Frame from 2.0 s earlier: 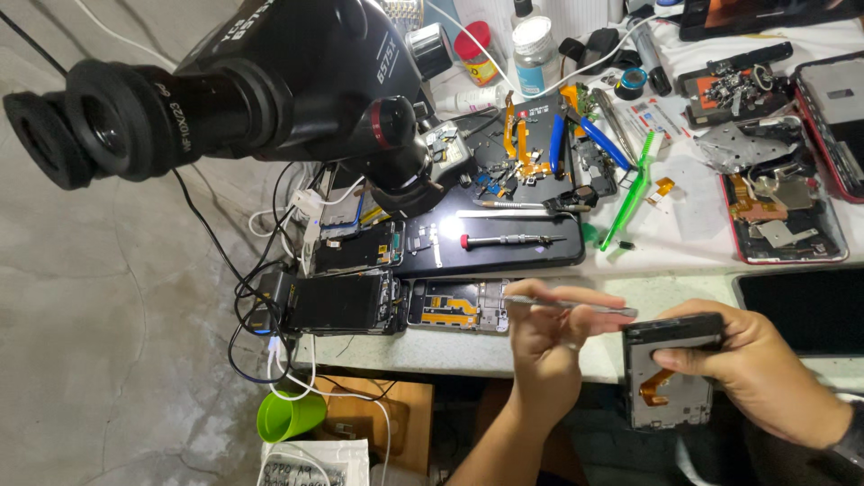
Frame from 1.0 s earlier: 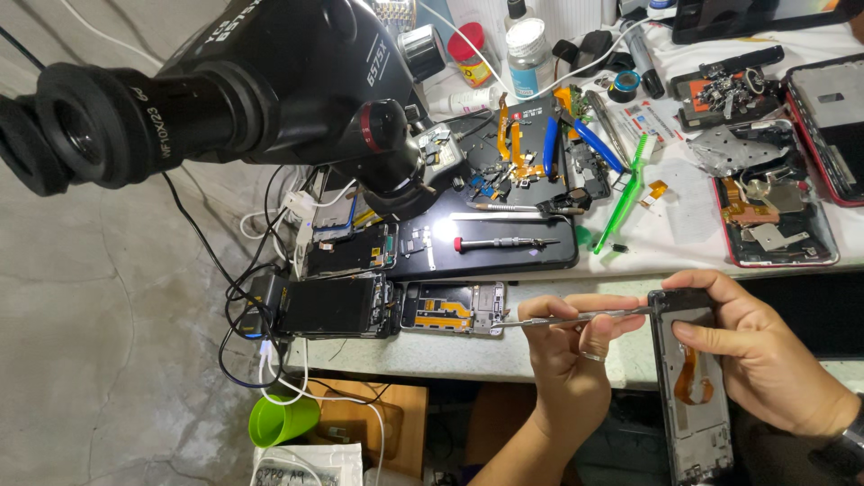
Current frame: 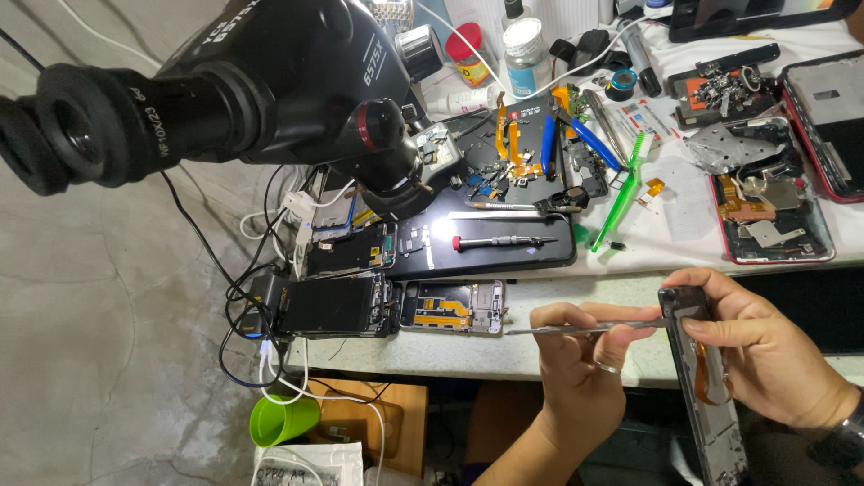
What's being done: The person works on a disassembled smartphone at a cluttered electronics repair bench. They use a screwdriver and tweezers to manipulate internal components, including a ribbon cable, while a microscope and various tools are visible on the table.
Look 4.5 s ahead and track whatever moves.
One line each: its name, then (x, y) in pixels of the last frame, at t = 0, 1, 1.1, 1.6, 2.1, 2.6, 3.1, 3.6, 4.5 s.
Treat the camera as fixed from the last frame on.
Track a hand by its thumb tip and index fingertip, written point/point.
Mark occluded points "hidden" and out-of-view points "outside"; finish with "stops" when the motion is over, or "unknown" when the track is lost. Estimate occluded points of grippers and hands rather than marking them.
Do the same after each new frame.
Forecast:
phone screen assembly with orange ribbon cable: (703, 389) (702, 388) (701, 389) (685, 384) (675, 380) (677, 377) (662, 363) (660, 361) (637, 325)
thin metal pry tool: (583, 328) (585, 333) (584, 331) (581, 331) (565, 318) (562, 314) (552, 314) (554, 312) (502, 288)
left hand: (624, 329)/(592, 319) (623, 336)/(593, 323) (619, 333)/(590, 321) (617, 331)/(588, 324) (587, 316)/(558, 308) (584, 311)/(556, 304) (573, 312)/(548, 305) (583, 313)/(556, 302) (529, 287)/(512, 282)
right hand: (688, 319)/(665, 287) (688, 318)/(667, 288) (687, 321)/(666, 287) (674, 322)/(665, 287) (663, 322)/(661, 288) (661, 318)/(660, 287) (657, 309)/(660, 277) (656, 305)/(662, 275) (692, 332)/(696, 324)

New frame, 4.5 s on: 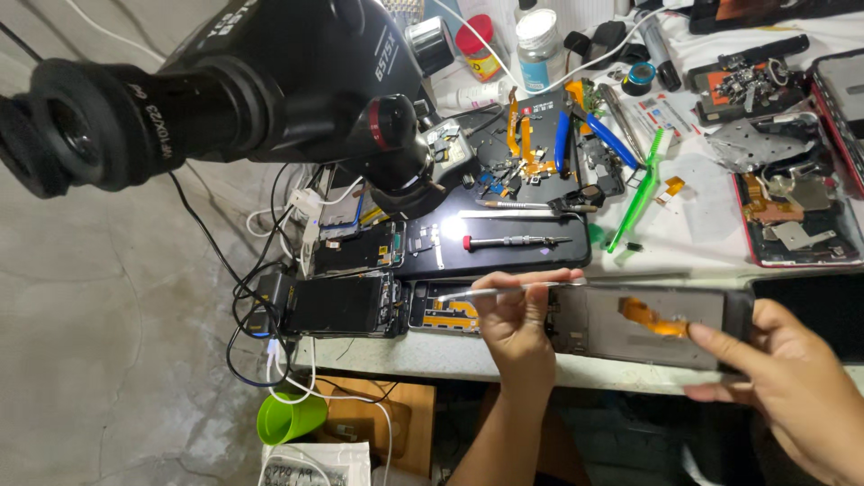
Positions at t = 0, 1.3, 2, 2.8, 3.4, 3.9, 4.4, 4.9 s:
phone screen assembly with orange ribbon cable: (648, 325) (646, 334) (645, 334) (650, 329) (654, 339) (650, 345) (653, 346) (657, 346)
thin metal pry tool: (510, 289) (503, 296) (504, 292) (508, 274) (574, 248) (582, 256) stops
left hand: (538, 288)/(521, 283) (528, 289)/(515, 285) (531, 284)/(516, 283) (523, 265)/(510, 264) (596, 247)/(580, 240) (599, 256)/(579, 247) stops
right hand: (705, 334)/(709, 325) (694, 349)/(700, 309) (693, 348)/(698, 316) (699, 354)/(718, 325) (660, 365)/(659, 327) (660, 371)/(650, 334) (667, 373)/(658, 340) (665, 374)/(660, 339)

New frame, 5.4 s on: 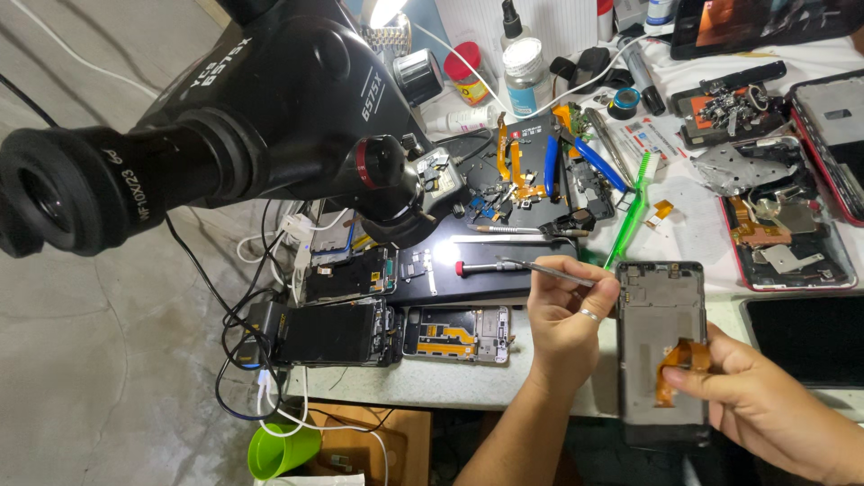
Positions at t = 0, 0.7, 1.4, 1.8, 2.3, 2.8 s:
phone screen assembly with orange ribbon cable: (663, 352) (674, 355) (676, 316) (642, 326) (630, 367) (630, 359)
thin metal pry tool: (559, 274) (559, 278) (548, 279) (460, 306) (459, 302) (483, 289)
left hand: (610, 284)/(581, 272) (613, 291)/(585, 275) (576, 271)/(559, 270) (498, 275)/(488, 280) (499, 271)/(489, 274) (520, 279)/(495, 255)
right hand: (671, 369)/(655, 332) (687, 358)/(667, 306) (683, 345)/(678, 306) (682, 371)/(635, 322) (649, 418)/(613, 357) (659, 408)/(638, 334)

